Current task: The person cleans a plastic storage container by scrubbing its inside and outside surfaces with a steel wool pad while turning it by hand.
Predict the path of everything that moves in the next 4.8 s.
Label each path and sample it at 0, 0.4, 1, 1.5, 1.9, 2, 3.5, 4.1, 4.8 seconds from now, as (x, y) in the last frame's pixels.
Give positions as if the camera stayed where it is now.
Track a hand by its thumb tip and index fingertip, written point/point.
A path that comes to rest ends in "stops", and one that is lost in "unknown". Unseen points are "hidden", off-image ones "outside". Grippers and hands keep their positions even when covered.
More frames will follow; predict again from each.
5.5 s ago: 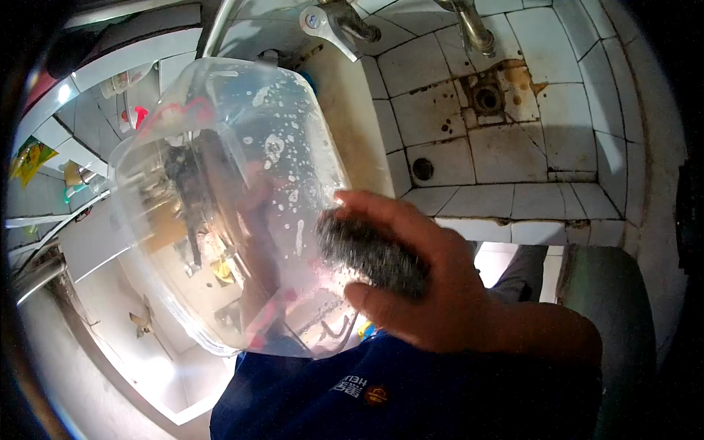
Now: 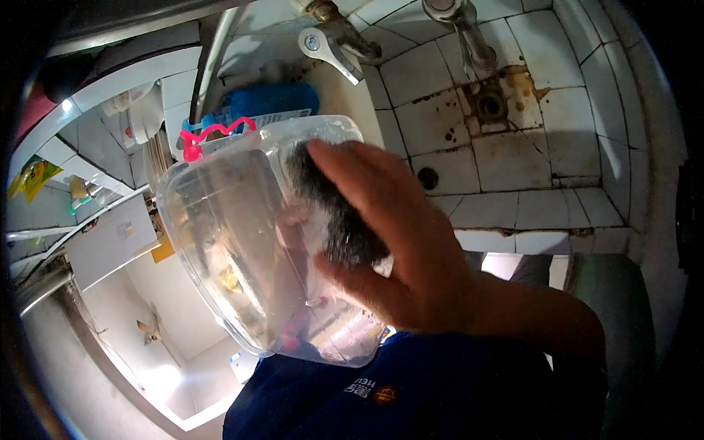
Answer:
clear plastic storage container with pink handles: hidden (299, 231) (302, 242) (312, 241) (311, 241) (310, 238) (266, 250) (301, 194) (278, 221)
steel wool pad: (336, 209) (372, 214) (370, 209) (391, 249) (389, 245) (385, 244) (374, 268) (397, 285) (355, 327)
right hand: (325, 260)/(324, 144) (327, 295)/(345, 133) (337, 250)/(342, 144) (363, 283)/(362, 186) (354, 280)/(366, 182) (353, 276)/(363, 180) (305, 289)/(377, 227) (369, 240)/(378, 242) (330, 284)/(341, 280)

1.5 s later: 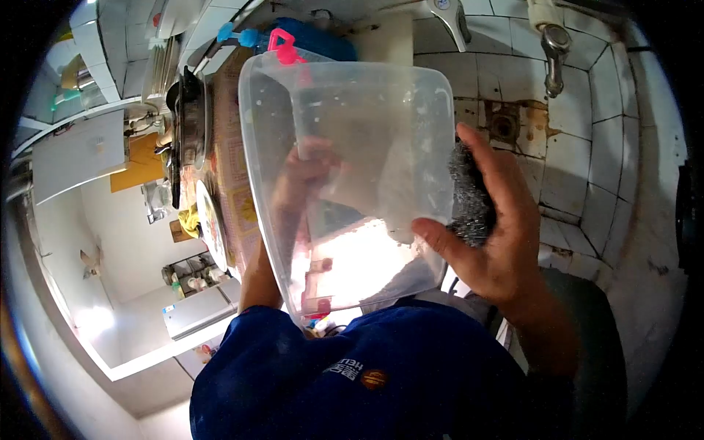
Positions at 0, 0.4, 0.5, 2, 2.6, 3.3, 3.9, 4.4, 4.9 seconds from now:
clear plastic storage container with pink handles: (347, 181) (345, 181) (344, 178) (314, 169) (356, 128) (335, 142) (335, 154) (336, 161) (352, 188)
steel wool pad: (470, 196) (466, 192) (462, 190) (470, 202) (448, 239) (412, 271) (404, 281) (407, 290) (423, 302)
left hand: (325, 165)/(328, 144) (322, 165)/(325, 143) (322, 164)/(325, 142) (240, 159)/(239, 136) (296, 241)/(297, 195) (355, 223)/(365, 167) (363, 208)/(367, 196) (385, 201)/(388, 182) (416, 175)/(439, 124)
right hand: (422, 227)/(461, 131) (414, 222)/(462, 130) (414, 218)/(459, 128) (381, 214)/(451, 175) (439, 186)/(436, 194) (409, 214)/(407, 218) (403, 227)/(402, 231) (403, 230)/(404, 235) (415, 258)/(421, 255)

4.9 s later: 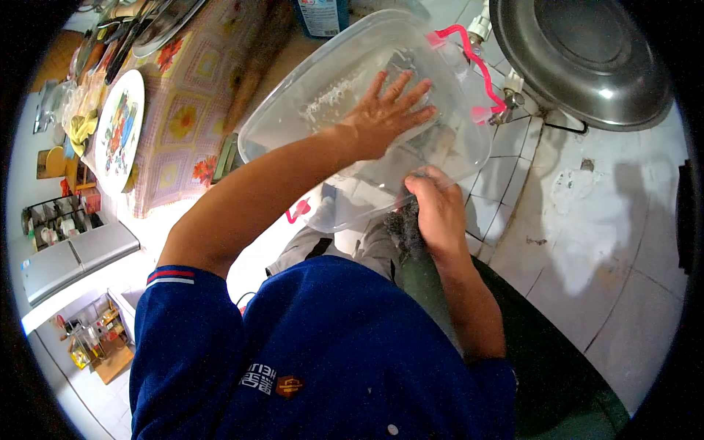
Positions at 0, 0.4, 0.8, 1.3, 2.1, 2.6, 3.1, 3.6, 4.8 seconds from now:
clear plastic storage container with pink handles: (368, 119) (373, 136) (370, 139) (372, 125) (385, 117) (381, 116) (378, 113) (374, 109) (357, 146)
steel wool pad: (405, 222) (414, 233) (417, 235) (423, 217) (424, 213) (421, 204) (420, 198) (418, 194) (405, 214)
left hand: (388, 135)/(433, 108) (400, 151)/(440, 128) (399, 162)/(438, 127) (392, 122)/(426, 79) (384, 87)/(406, 44) (400, 92)/(397, 47) (415, 93)/(408, 52) (368, 137)/(361, 128) (361, 135)/(371, 100)
right hand: (412, 182)/(405, 186) (417, 199)/(412, 195) (422, 191)/(414, 199) (429, 176)/(418, 179) (431, 166)/(425, 174) (426, 162)/(420, 172) (424, 159)/(420, 169) (417, 162)/(412, 162) (400, 179)/(396, 188)

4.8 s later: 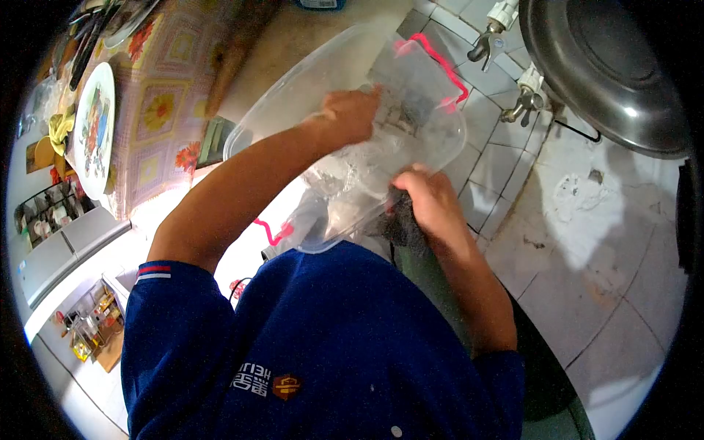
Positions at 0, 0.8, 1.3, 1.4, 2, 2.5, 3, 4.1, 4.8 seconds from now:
clear plastic storage container with pink handles: (352, 141) (371, 127) (381, 126) (382, 127) (389, 115) (355, 112) (331, 96) (327, 70) (331, 70)
steel wool pad: (403, 220) (412, 218) (420, 230) (421, 230) (438, 213) (425, 169) (430, 86) (327, 78) (323, 82)
left hand: (357, 121)/(370, 82) (321, 141)/(340, 104) (353, 104)/(372, 50) (351, 109)/(368, 57) (329, 133)/(336, 119) (297, 86)/(285, 67) (277, 76)/(269, 66) (285, 77)/(282, 65) (284, 83)/(281, 67)
right hand: (399, 182)/(394, 189) (416, 180)/(413, 181) (427, 185)/(424, 185) (428, 183)/(425, 184) (446, 163)/(440, 166) (414, 125)/(411, 136) (412, 77)/(434, 68) (315, 62)/(320, 67) (314, 62)/(321, 66)

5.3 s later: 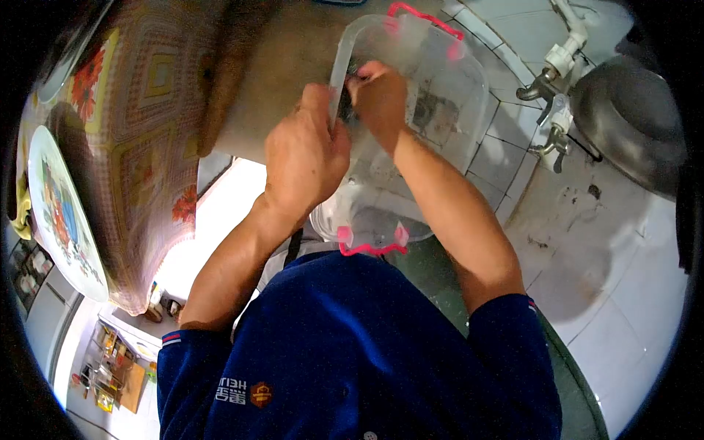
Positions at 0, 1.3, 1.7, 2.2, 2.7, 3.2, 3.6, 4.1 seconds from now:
clear plastic storage container with pink handles: (405, 126) (403, 133) (404, 134) (404, 131) (404, 131) (405, 132) (358, 129) (363, 139)
steel wool pad: (348, 99) (342, 95) (342, 100) (348, 182) (404, 163) (490, 137) (470, 119) outside
left hand: (336, 124)/(326, 103) (335, 123)/(325, 104) (335, 123)/(326, 104) (336, 121)/(327, 103) (336, 122)/(325, 99) (329, 126)/(320, 103) (285, 135)/(274, 127) (289, 137)/(281, 119)
right hand: (350, 86)/(358, 81) (339, 97)/(345, 95) (337, 97)/(341, 88) (320, 134)/(330, 100) (317, 151)/(319, 138) (493, 125)/(506, 107) (490, 121)/(481, 114) (448, 23)/(428, 26)

